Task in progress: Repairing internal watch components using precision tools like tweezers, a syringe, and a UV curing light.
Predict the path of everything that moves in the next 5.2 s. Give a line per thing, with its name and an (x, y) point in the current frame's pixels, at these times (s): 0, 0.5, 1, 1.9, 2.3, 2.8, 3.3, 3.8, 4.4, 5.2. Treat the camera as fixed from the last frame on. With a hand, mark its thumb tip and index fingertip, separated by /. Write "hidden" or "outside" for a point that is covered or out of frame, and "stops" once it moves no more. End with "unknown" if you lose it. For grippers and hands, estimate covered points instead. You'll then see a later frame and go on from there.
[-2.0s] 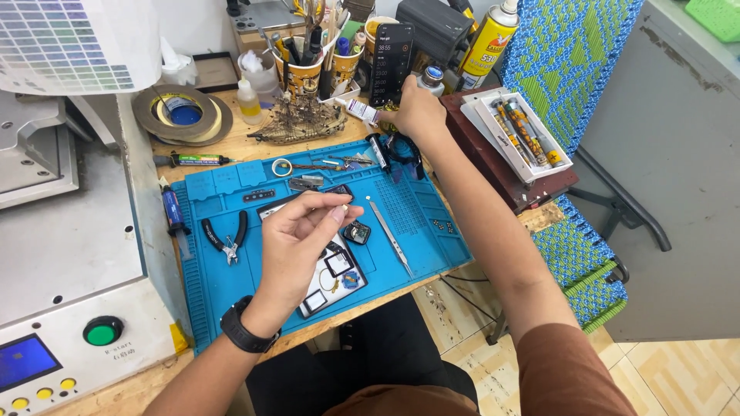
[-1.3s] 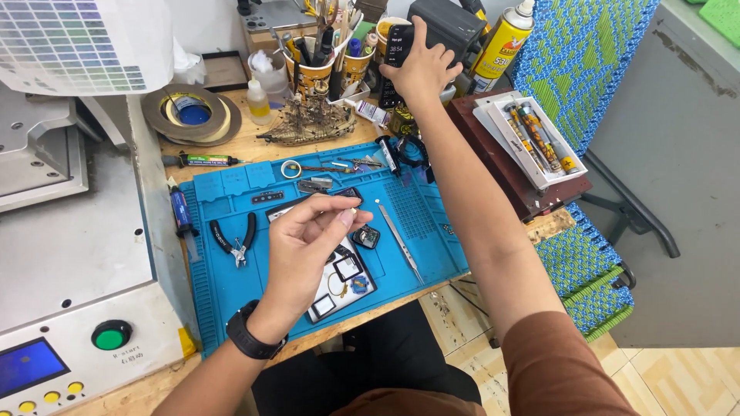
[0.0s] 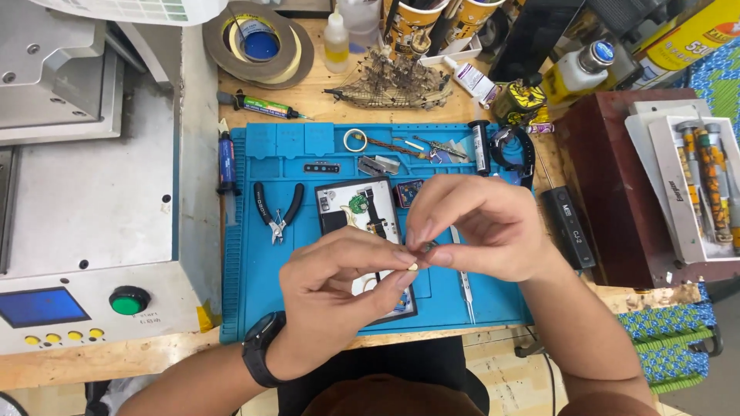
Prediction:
tiny gold watch component: (413, 267) (421, 265) (419, 267) (417, 270) (418, 271) (408, 258) (412, 254) (410, 249) (412, 253) (408, 242)
left hand: (412, 276)/(404, 257) (419, 276)/(410, 258) (425, 282)/(409, 259) (417, 280)/(404, 258) (419, 283)/(407, 260) (414, 269)/(398, 250) (413, 262)/(404, 248) (412, 262)/(402, 242) (412, 266)/(397, 244) (402, 249)/(398, 239)
right hand: (429, 255)/(427, 235) (430, 262)/(428, 245) (428, 264)/(425, 248) (427, 267)/(427, 250) (429, 268)/(431, 253) (421, 255)/(425, 236) (421, 253)/(428, 229) (421, 247)/(427, 221) (422, 252)/(428, 222) (419, 248)/(415, 230)

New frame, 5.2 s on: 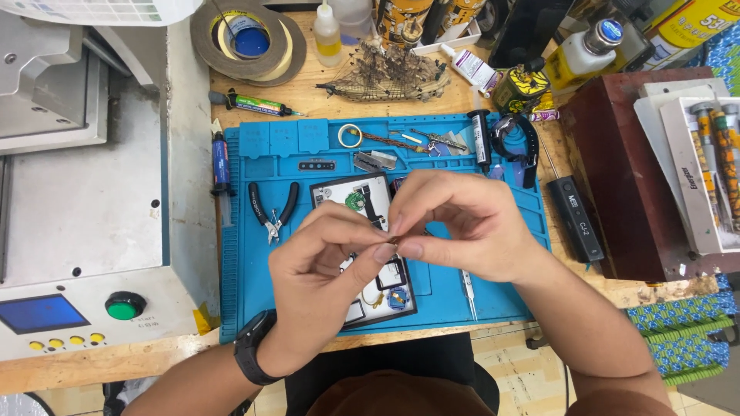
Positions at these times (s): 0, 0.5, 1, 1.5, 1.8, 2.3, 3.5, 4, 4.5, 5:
tiny gold watch component: (393, 243) (391, 230) (394, 216) (388, 248) (398, 254) (404, 242) (436, 274) stops
silver metal tweezers: (466, 277) (466, 277) (466, 277) (466, 277) (466, 277) (530, 301) (566, 227) stops
left hand: (388, 250)/(383, 239) (387, 242)/(383, 231) (387, 216)/(380, 210) (392, 243)/(387, 237) (400, 255)/(396, 243) (401, 243)/(401, 234) (431, 284)/(435, 268) (428, 282)/(431, 266) stops
right hand: (404, 249)/(399, 230) (401, 233)/(398, 218) (412, 217)/(400, 206) (446, 238)/(445, 215) (459, 288)/(476, 270) (512, 326)/(514, 319) (526, 208)/(517, 196) stops

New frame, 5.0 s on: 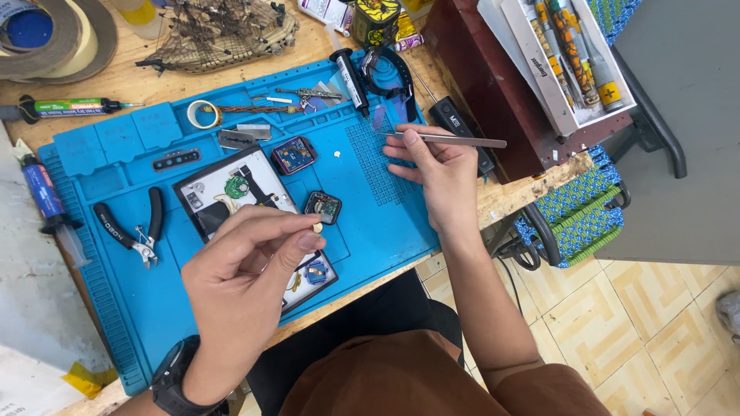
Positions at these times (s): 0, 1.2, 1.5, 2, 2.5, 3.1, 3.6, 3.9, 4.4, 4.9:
tiny gold watch component: (318, 228) (312, 258) (332, 329) (309, 279) (315, 237) (293, 214) (291, 218) (287, 215) (293, 214) (296, 220)
silver metal tweezers: (446, 139) (468, 173) (424, 308) (440, 259) (562, 278) (393, 286) (369, 280) (390, 276) (469, 216) (460, 217)
left hand: (313, 241)/(311, 222) (308, 267)/(310, 250) (330, 331)/(331, 318) (306, 285)/(303, 268) (311, 240)/(309, 226) (286, 218)/(286, 206) (285, 224)/(283, 209) (284, 216)/(282, 206) (291, 221)/(287, 205) (295, 227)/(292, 212)
right hand: (407, 134)/(397, 126) (455, 164)/(429, 163) (467, 277)/(431, 277) (481, 247)/(454, 247) (552, 266)/(547, 251) (359, 276)/(367, 274) (339, 262)/(347, 267) (353, 254)/(359, 263) (444, 190)/(449, 198) (442, 195)/(446, 198)

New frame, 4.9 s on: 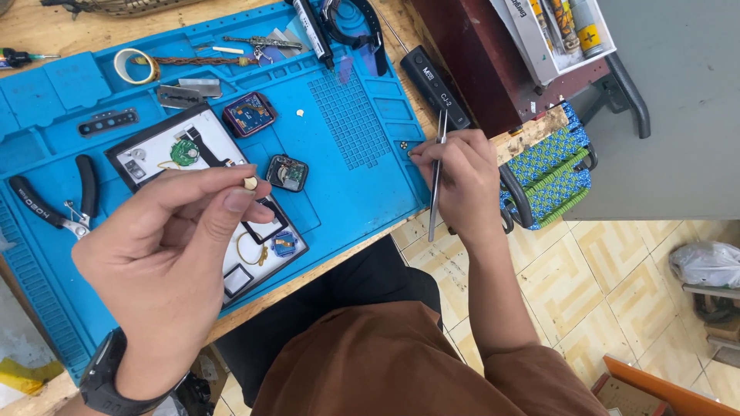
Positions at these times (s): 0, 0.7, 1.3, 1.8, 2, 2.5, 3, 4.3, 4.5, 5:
tiny gold watch component: (250, 183) (250, 183) (248, 183) (250, 185) (258, 191) (279, 242) (286, 264) (284, 277) stops
silver metal tweezers: (437, 174) (431, 171) (424, 169) (436, 163) (467, 168) (432, 239) (434, 255) (435, 283) stops
left hand: (249, 190)/(244, 172) (247, 188)/(244, 172) (244, 191)/(238, 172) (240, 195)/(239, 175) (246, 202)/(244, 181) (274, 247)/(278, 229) (263, 256)/(281, 250) (282, 284)/(276, 264) stops
right hand: (418, 155)/(422, 159) (412, 148)/(419, 157) (432, 154)/(419, 162) (417, 148)/(424, 147) (445, 137)/(440, 111) (421, 249)/(396, 228) (423, 270)/(374, 250) (420, 303)/(368, 274) stops

